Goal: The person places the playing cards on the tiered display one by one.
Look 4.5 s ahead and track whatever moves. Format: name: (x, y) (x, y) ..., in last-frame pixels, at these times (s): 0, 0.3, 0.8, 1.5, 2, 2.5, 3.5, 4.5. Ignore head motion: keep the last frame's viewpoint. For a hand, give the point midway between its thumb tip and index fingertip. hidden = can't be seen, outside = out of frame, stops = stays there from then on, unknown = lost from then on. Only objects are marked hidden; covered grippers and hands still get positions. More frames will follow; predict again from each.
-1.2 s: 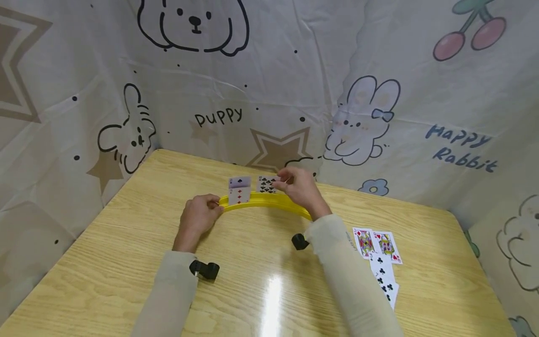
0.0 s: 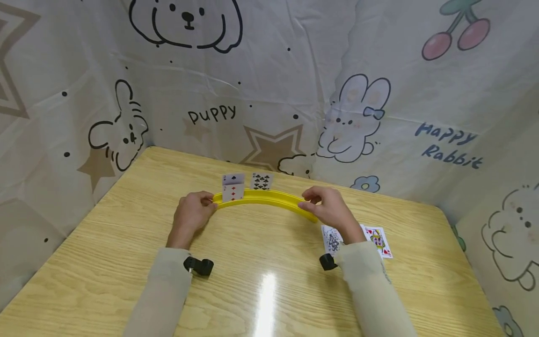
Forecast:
right hand: (299, 200) (305, 203) (317, 208) (326, 217) (330, 223) (333, 227) (333, 231) (329, 224)

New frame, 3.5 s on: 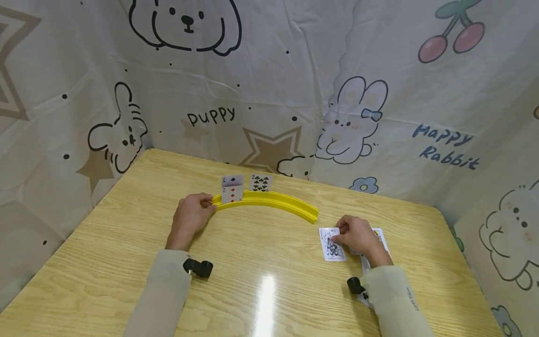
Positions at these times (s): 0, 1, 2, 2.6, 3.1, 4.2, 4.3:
joker card: (332, 244) (327, 241) (310, 225) (299, 219) (288, 213) (269, 197) (266, 196)
right hand: (332, 232) (328, 225) (315, 216) (305, 211) (294, 206) (276, 193) (274, 191)

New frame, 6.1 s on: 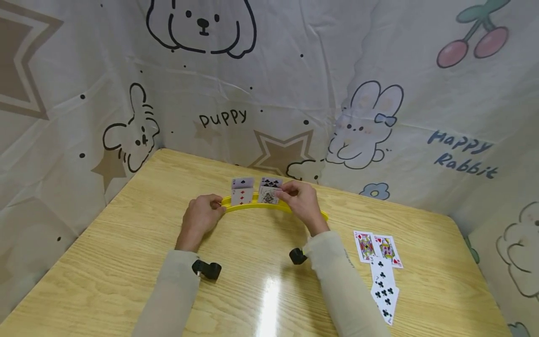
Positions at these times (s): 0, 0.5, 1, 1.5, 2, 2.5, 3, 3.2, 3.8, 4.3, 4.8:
right hand: (277, 191) (286, 195) (299, 207) (312, 218) (324, 229) (334, 239) (345, 249) (352, 253) (371, 264) (384, 273) (388, 281)

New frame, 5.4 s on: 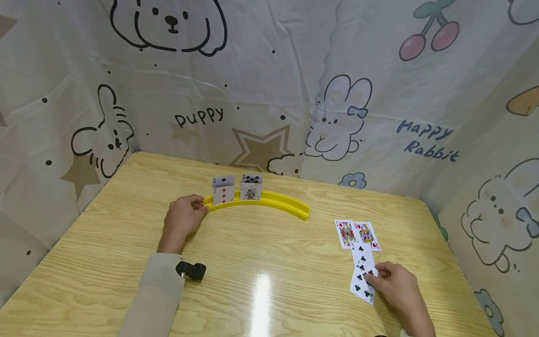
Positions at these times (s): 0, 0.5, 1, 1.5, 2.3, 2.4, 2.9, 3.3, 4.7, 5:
eight of clubs card: (363, 284) (362, 284) (361, 282) (355, 276) (339, 258) (337, 256) (329, 248) (324, 239) (297, 205) (293, 202)
right hand: (367, 269) (367, 270) (363, 266) (358, 260) (346, 246) (345, 245) (338, 238) (332, 231) (304, 201) (301, 197)

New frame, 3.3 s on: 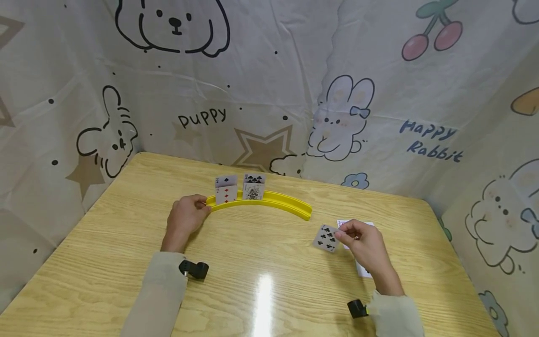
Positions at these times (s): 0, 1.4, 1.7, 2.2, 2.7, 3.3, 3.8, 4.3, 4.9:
eight of clubs card: (327, 239) (299, 206) (296, 203) (290, 198) (285, 191) (282, 186) stops
right hand: (335, 231) (307, 201) (303, 198) (297, 192) (292, 186) (289, 180) (288, 180) (286, 182) (290, 185)

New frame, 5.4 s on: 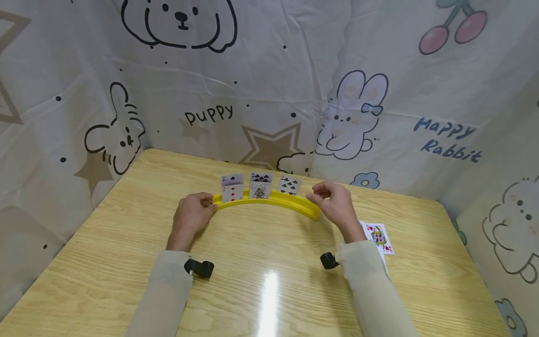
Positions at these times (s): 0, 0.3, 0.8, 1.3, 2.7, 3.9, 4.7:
right hand: (308, 193) (316, 198) (327, 208) (339, 215) (364, 239) (374, 248) (374, 250)

